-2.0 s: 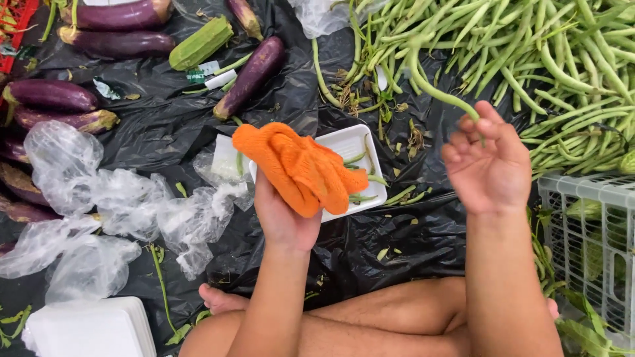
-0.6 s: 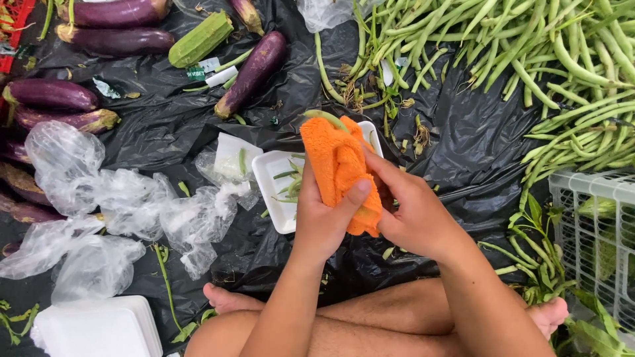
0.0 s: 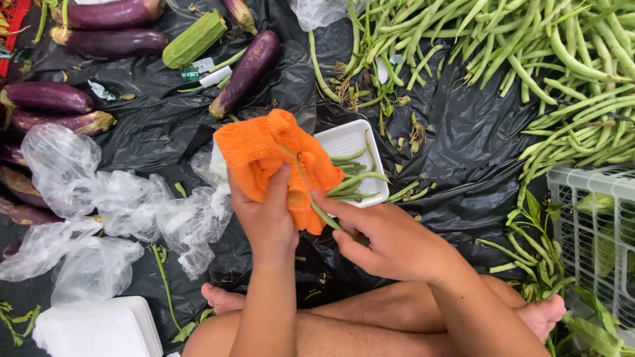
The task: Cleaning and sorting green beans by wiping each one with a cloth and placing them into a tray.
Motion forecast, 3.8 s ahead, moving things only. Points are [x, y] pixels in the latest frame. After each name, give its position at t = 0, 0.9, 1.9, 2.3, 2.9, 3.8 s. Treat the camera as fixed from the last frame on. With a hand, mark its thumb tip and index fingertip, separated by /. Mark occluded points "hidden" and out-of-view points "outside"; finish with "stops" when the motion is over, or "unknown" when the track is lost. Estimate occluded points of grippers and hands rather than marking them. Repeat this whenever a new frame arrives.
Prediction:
orange cloth glove: [280, 164] [315, 172] [318, 175] [316, 170] [296, 175] [316, 181]
long green bean: [319, 211] [340, 166] [497, 120] [454, 106] [323, 202] [343, 182]
left hand: [284, 170]/[246, 147] [322, 181]/[295, 146] [317, 184]/[299, 154] [312, 180]/[298, 153] [285, 170]/[273, 161] [306, 178]/[301, 160]
right hand: [345, 230]/[318, 200] [360, 186]/[347, 159] [465, 129]/[473, 105] [449, 138]/[450, 117] [344, 218]/[323, 207] [362, 186]/[349, 207]

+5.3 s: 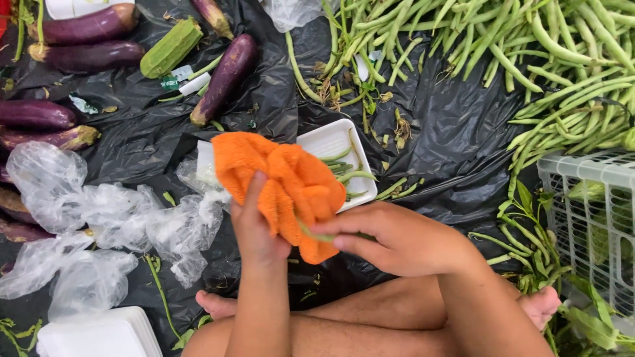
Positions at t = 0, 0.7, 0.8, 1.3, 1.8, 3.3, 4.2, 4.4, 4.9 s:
orange cloth glove: [283, 188] [312, 183] [312, 189] [344, 216] [353, 219] [315, 187] [273, 179] [307, 183] [307, 194]
long green bean: [325, 237] [315, 169] [318, 164] [353, 243] [384, 182] [321, 177] [379, 180] [351, 160] [315, 189]
left hand: [257, 174]/[252, 164] [316, 188]/[301, 161] [317, 186]/[303, 162] [355, 220]/[351, 181] [366, 230]/[364, 191] [329, 182]/[309, 162] [220, 175]/[249, 156] [282, 168]/[280, 161] [297, 172]/[293, 163]
right hand: [340, 238]/[317, 237] [338, 199]/[324, 180] [338, 201]/[327, 188] [358, 185]/[362, 176] [424, 141]/[435, 143] [341, 195]/[320, 181] [394, 200]/[378, 175] [365, 175]/[357, 148] [323, 206]/[309, 189]

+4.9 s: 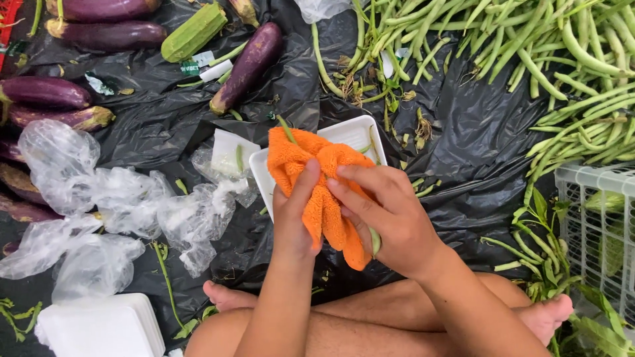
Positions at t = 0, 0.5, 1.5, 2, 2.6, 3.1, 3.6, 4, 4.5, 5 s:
orange cloth glove: [319, 188] [306, 186] [327, 191] [322, 189] [332, 190] [373, 249] [388, 258] [370, 242] [342, 190] [349, 199]
long green bean: [332, 183] [357, 237] [359, 226] [458, 193] [331, 184] [378, 234] [415, 197] [464, 132] [349, 175] [355, 185]
left hand: [313, 166]/[307, 157] [283, 157]/[284, 153] [309, 169]/[321, 162] [282, 162]/[310, 151] [312, 173]/[324, 163] [375, 235]/[383, 203] [388, 271]/[403, 227] [359, 238]/[372, 204] [308, 176]/[330, 160] [328, 179]/[342, 166]
right hand: [340, 201]/[327, 183] [344, 251]/[327, 222] [342, 243]/[341, 218] [503, 213]/[480, 187] [359, 217]/[333, 193] [389, 184]/[373, 170] [449, 132]/[432, 133] [555, 106]/[532, 102] [376, 205]/[373, 204] [361, 217]/[348, 185]

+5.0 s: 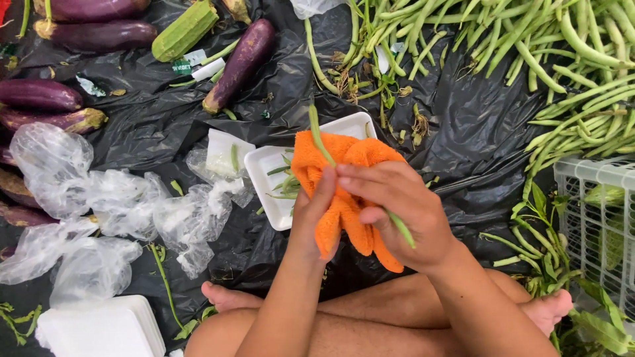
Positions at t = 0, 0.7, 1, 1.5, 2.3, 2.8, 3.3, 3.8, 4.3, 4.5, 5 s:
orange cloth glove: [347, 196] [331, 197] [323, 192] [336, 185] [323, 199] [335, 191] [358, 217] [358, 207] [359, 212] [352, 205] [323, 186]
long green bean: [352, 183] [367, 201] [400, 184] [457, 171] [399, 188] [467, 167] [446, 183] [487, 156] [439, 162] [474, 159] [363, 234]
left hand: [325, 176]/[339, 162] [308, 172]/[322, 160] [314, 175]/[316, 162] [299, 170]/[322, 151] [315, 177]/[317, 170] [305, 176]/[326, 159] [358, 203]/[360, 184] [343, 186]/[359, 172] [340, 189]/[358, 179] [338, 185]/[354, 170] [315, 170]/[317, 161]
right hand: [358, 216]/[345, 183] [353, 206]/[339, 194] [399, 190]/[374, 160] [478, 177]/[465, 161] [390, 199]/[360, 181] [465, 173]/[452, 140] [392, 175]/[417, 174] [465, 158]/[504, 158] [405, 160]/[417, 146] [431, 141]/[447, 141] [342, 219]/[333, 207]

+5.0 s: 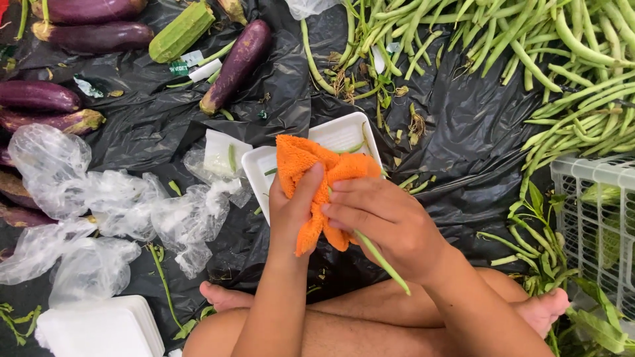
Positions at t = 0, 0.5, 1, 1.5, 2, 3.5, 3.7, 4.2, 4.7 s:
orange cloth glove: [319, 186] [301, 183] [333, 194] [319, 191] [327, 184] [367, 229] [366, 234] [352, 197] [332, 192]
long green bean: [359, 235] [401, 225] [375, 216] [403, 220] [418, 240] [403, 167] [424, 163] [384, 173] [342, 218]
left hand: [311, 171]/[313, 162] [270, 165]/[276, 152] [317, 177]/[324, 165] [291, 169]/[299, 159] [274, 160]/[303, 149] [372, 217]/[378, 196] [376, 225]/[379, 203] [310, 167]/[336, 163] [289, 161]/[315, 156]
right hand: [338, 220]/[328, 208] [369, 234]/[358, 221] [345, 213]/[344, 201] [368, 232]/[360, 230] [398, 240]/[380, 231] [415, 142]/[415, 133] [461, 129]/[465, 117] [404, 210]/[410, 182] [368, 232]/[365, 210]

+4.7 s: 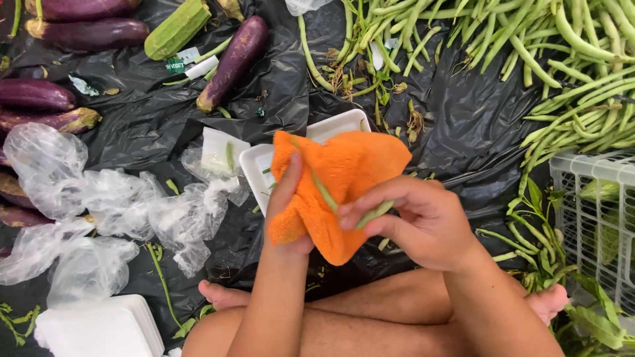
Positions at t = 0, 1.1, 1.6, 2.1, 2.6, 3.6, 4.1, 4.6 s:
orange cloth glove: [332, 190] [288, 200] [427, 330] [418, 322] [382, 251] [361, 202] [358, 202] [355, 203]
long green bean: [342, 210] [536, 154] [317, 188] [320, 184] [320, 184] hidden hidden hidden
left hand: [289, 160]/[315, 155] [259, 172]/[265, 172] [427, 356]/[455, 338] [428, 347]/[447, 329] [371, 240]/[392, 221] [336, 167]/[338, 159] stops
right hand: [367, 230]/[364, 208] [581, 144]/[547, 134] [333, 178]/[319, 157] [331, 174]/[322, 151] [389, 123]/[396, 79] [402, 106]/[404, 86] [404, 111]/[405, 100] [391, 119]/[395, 86]

